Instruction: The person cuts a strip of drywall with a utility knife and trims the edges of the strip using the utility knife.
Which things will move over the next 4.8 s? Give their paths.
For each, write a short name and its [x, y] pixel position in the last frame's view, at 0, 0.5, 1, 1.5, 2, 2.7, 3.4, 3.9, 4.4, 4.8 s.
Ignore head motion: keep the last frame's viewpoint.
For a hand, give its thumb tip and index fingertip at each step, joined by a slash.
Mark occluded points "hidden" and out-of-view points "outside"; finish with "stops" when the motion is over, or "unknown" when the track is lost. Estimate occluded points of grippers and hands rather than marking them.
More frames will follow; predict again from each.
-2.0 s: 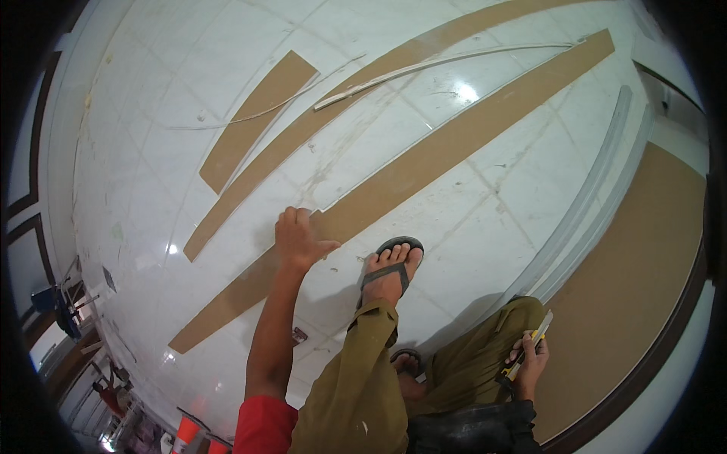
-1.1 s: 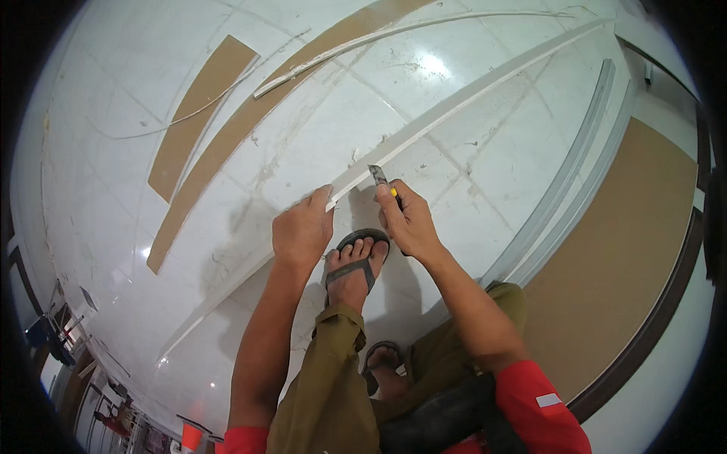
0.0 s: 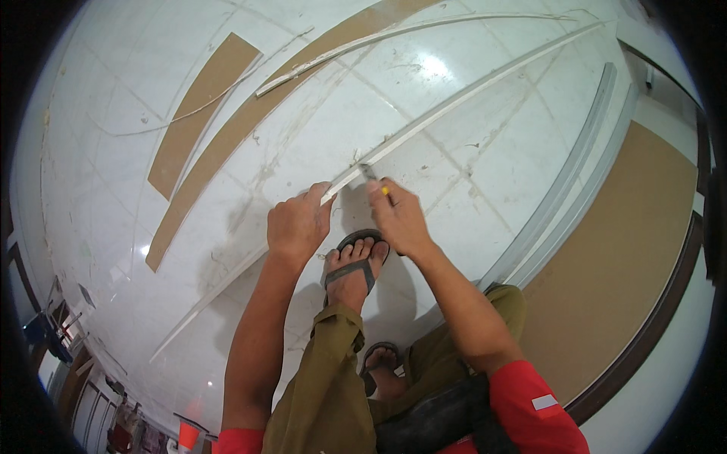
long drywall strip: [358, 168] [357, 170] [356, 170] [376, 156] [366, 162] [389, 155] [383, 155] [379, 155] [378, 162] [377, 162]
yellow and black utility knife: [384, 193] [366, 208] [377, 180] [368, 185] [389, 189] [436, 156] [436, 152] [441, 165] [424, 182] [427, 183]
left hand: [327, 203]/[322, 189] [328, 199]/[323, 188] [328, 208]/[324, 191] [323, 204]/[320, 190] [269, 254]/[269, 241] [240, 285]/[238, 266] [299, 233]/[294, 216] [312, 216]/[308, 203] [313, 221]/[309, 206] [313, 223]/[310, 207]
right hand: [375, 183]/[378, 205] [356, 197]/[364, 214] [355, 181]/[365, 193] [355, 184]/[365, 194] [363, 186]/[378, 196] [402, 157]/[426, 166] [412, 136]/[427, 150] [436, 132]/[426, 154] [419, 155]/[420, 176] [418, 158]/[420, 184]

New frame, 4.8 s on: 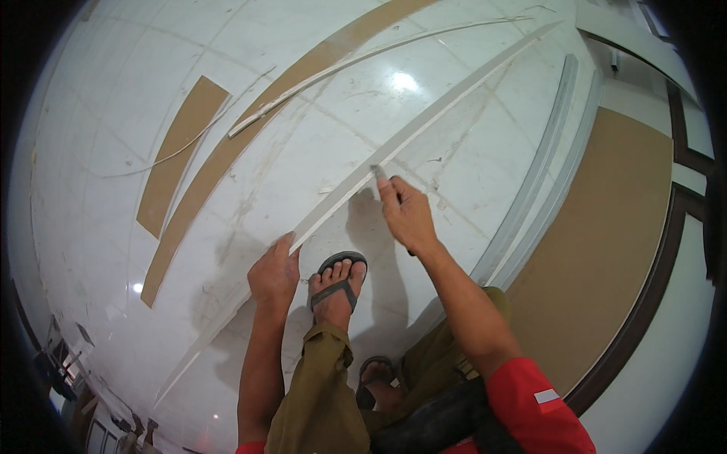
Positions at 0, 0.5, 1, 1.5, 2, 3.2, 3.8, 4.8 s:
long drywall strip: [348, 186] [344, 191] [343, 192] [340, 195] [336, 198] [349, 186] [350, 193] [363, 182]
yellow and black utility knife: [394, 202] [385, 212] [370, 220] [357, 231] [362, 217] [417, 179] [393, 197] [429, 182]
left hand: [294, 250]/[289, 235] [294, 250]/[289, 236] [295, 250]/[289, 236] [296, 249]/[289, 236] [296, 249]/[290, 236] [281, 263]/[276, 248] [277, 276]/[273, 258] [307, 242]/[304, 225]
right hand: [383, 179]/[389, 203] [370, 190]/[377, 210] [359, 202]/[367, 218] [345, 217]/[355, 231] [343, 212]/[351, 225] [410, 153]/[406, 173] [383, 179]/[379, 192] [425, 147]/[422, 176]

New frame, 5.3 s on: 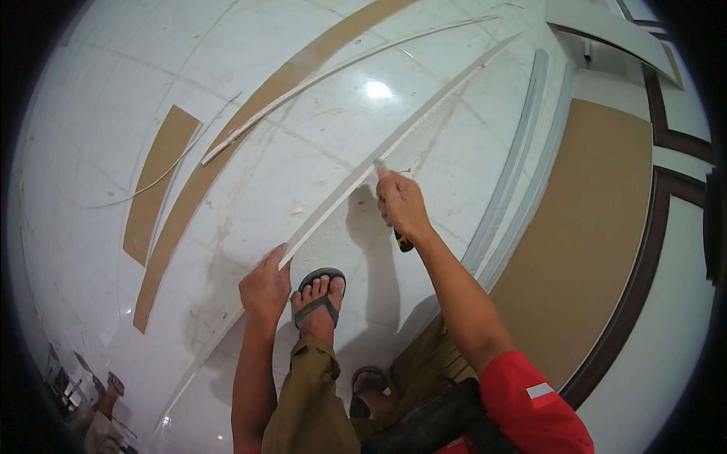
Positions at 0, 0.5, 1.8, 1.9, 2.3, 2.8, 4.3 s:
long drywall strip: [332, 201] [330, 204] [322, 215] [322, 216] [312, 230] [299, 249] [328, 205]
yellow and black utility knife: [392, 204] [384, 213] [360, 234] [369, 226] [380, 226] [364, 236] [386, 197]
right hand: [384, 170]/[382, 198] [378, 175]/[374, 202] [348, 205]/[357, 230] [350, 205]/[358, 230] [363, 197]/[368, 213] [363, 213]/[365, 214] [369, 178]/[374, 199]

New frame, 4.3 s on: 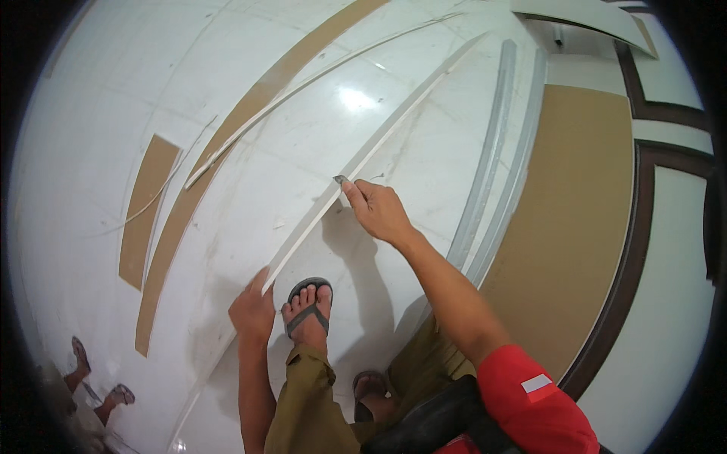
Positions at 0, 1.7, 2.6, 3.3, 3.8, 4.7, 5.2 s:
long drywall strip: [312, 216] [313, 224] [319, 219] [301, 236] [299, 235] [298, 228] [299, 227]
yellow and black utility knife: [365, 203] [382, 207] [406, 193] [361, 220] [357, 221] [357, 202] [359, 208]
left hand: [270, 286]/[264, 270] [275, 286]/[274, 265] [275, 292]/[273, 267] [275, 290]/[272, 266] [274, 286]/[270, 265] [283, 257]/[279, 244] [285, 257]/[280, 244]
right hand: [346, 186]/[355, 206] [375, 181]/[370, 187] [406, 164]/[395, 175] [350, 201]/[355, 225] [344, 200]/[352, 228] [344, 182]/[347, 203] [346, 189]/[352, 213]

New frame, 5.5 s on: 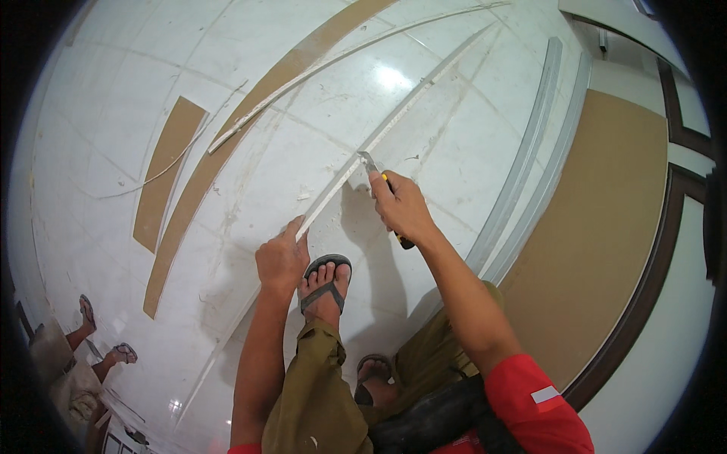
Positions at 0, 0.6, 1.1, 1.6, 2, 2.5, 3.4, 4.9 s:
yellow and black utility knife: [386, 191] [383, 191] [371, 205] [360, 209] [372, 195] [377, 192] [366, 199] [377, 190]
left hand: [305, 230]/[300, 217] [303, 234]/[299, 218] [303, 236]/[299, 218] [304, 235]/[300, 217] [305, 235]/[301, 218] [303, 238]/[300, 220] [300, 237]/[298, 220] [330, 216]/[330, 197]
right hand: [374, 170]/[379, 195] [372, 171]/[375, 197] [359, 186]/[367, 209] [352, 192]/[363, 211] [361, 181]/[368, 204] [362, 180]/[367, 203] [355, 197]/[363, 216] [366, 196]/[390, 192]

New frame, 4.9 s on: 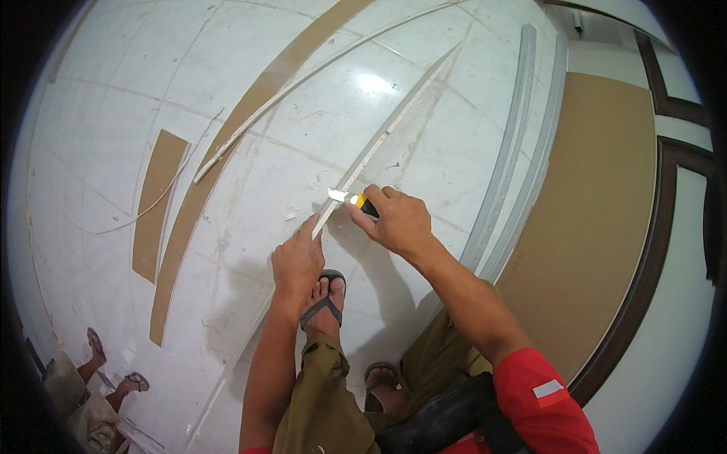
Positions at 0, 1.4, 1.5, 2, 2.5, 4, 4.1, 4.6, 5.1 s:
yellow and black utility knife: [360, 203] [368, 194] [373, 194] [376, 186] [373, 185] [383, 171] [399, 154] [398, 155] [397, 160]
right hand: [350, 211]/[374, 204] [358, 201]/[381, 194] [366, 201]/[386, 193] [365, 194]/[388, 188] [364, 191]/[388, 185] [378, 173]/[399, 170] [382, 168]/[402, 165] [385, 160]/[408, 163] [386, 161]/[405, 170]

